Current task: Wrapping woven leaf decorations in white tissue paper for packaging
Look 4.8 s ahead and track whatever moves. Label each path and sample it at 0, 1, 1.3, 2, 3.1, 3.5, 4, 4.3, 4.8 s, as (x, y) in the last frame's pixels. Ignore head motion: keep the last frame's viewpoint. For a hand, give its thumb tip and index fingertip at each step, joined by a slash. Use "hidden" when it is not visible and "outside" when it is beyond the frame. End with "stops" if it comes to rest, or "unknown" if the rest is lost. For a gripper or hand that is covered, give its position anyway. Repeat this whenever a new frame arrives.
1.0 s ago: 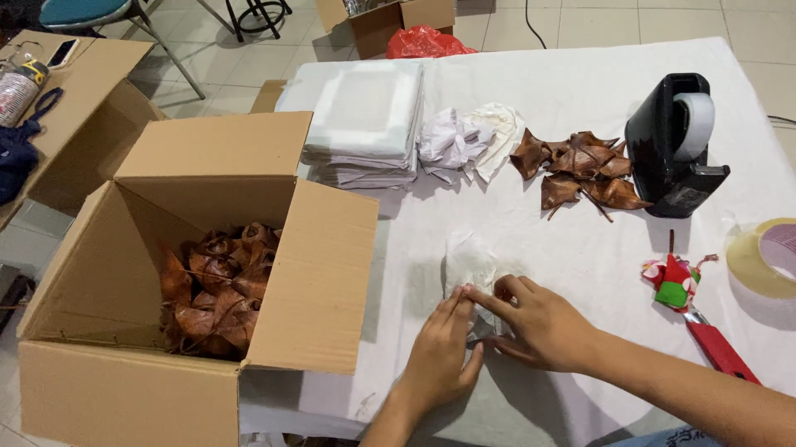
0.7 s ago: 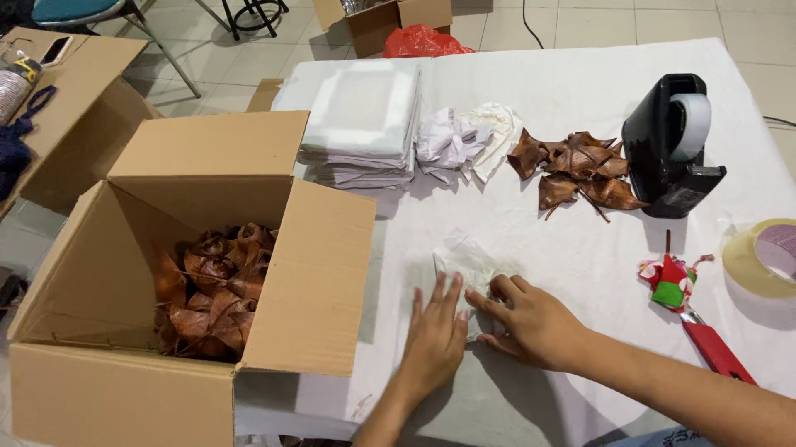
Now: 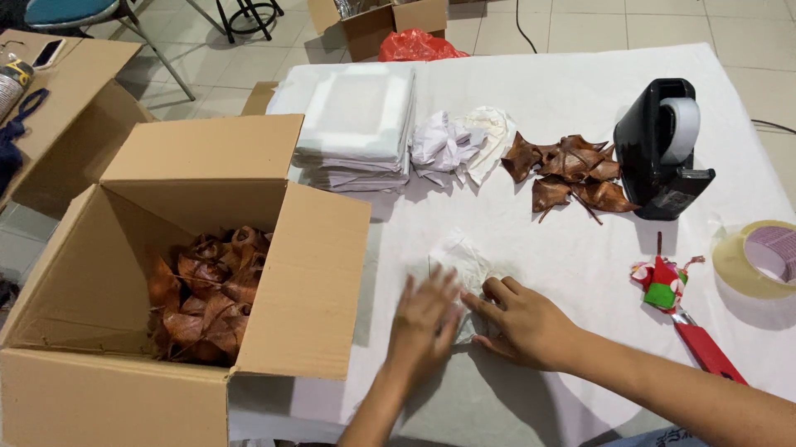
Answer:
white tissue paper bundle: (464, 288) (463, 292) (465, 304) (473, 309) (471, 310) (484, 314) (487, 310) stops
strip of clear tape: hidden hidden hidden hidden hidden hidden hidden (716, 153) (693, 187)
left hand: (462, 310)/(460, 277) (452, 305)/(456, 305) (451, 295)/(446, 292) (466, 300)/(451, 287) (467, 307)/(472, 293) (473, 313)/(475, 299) (478, 313)/(478, 297) stops
right hand: (476, 339)/(465, 295) (476, 304)/(488, 301) (480, 292)/(486, 298) (481, 299)/(474, 280) (483, 329)/(482, 292) (579, 207)/(580, 192) (688, 153)/(705, 148) (716, 147)/(745, 145) (689, 185)/(694, 193)

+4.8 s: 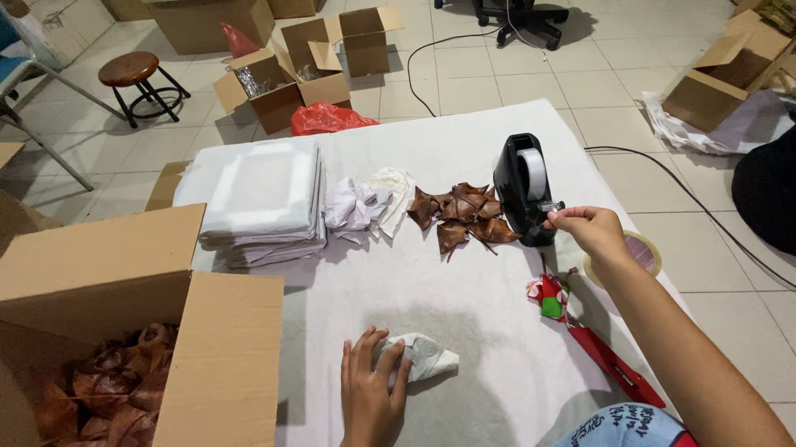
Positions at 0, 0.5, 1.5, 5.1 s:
white tissue paper bundle: (417, 356) (414, 358) (409, 354) (376, 281)
strip of clear tape: (552, 215) (561, 243) (417, 345) hidden
left hand: (406, 361)/(405, 346) (405, 364)/(403, 347) (400, 358)/(397, 342) (366, 311)/(366, 272)
right hand: (549, 214)/(554, 220) (565, 239)/(564, 240) (421, 336)/(424, 319) unknown

